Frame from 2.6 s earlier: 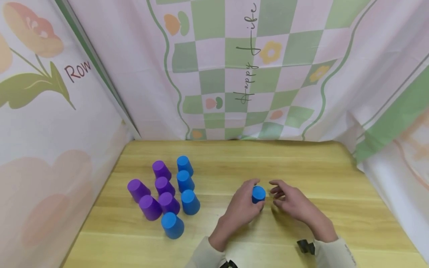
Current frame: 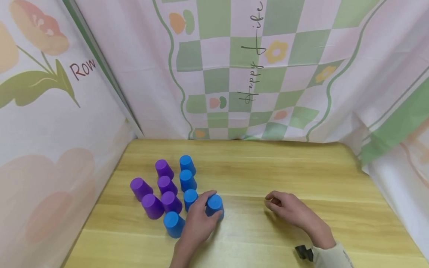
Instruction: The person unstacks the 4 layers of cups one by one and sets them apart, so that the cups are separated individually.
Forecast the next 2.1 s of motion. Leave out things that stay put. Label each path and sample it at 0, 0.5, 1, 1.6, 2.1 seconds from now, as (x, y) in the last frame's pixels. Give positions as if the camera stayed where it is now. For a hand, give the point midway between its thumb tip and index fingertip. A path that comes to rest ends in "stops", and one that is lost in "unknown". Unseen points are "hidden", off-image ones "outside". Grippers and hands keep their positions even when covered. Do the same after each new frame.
blue plastic cup: (214, 205) (209, 210) (205, 213) (202, 216) (202, 217)
left hand: (228, 200) (222, 205) (218, 208) (215, 212) (215, 212)

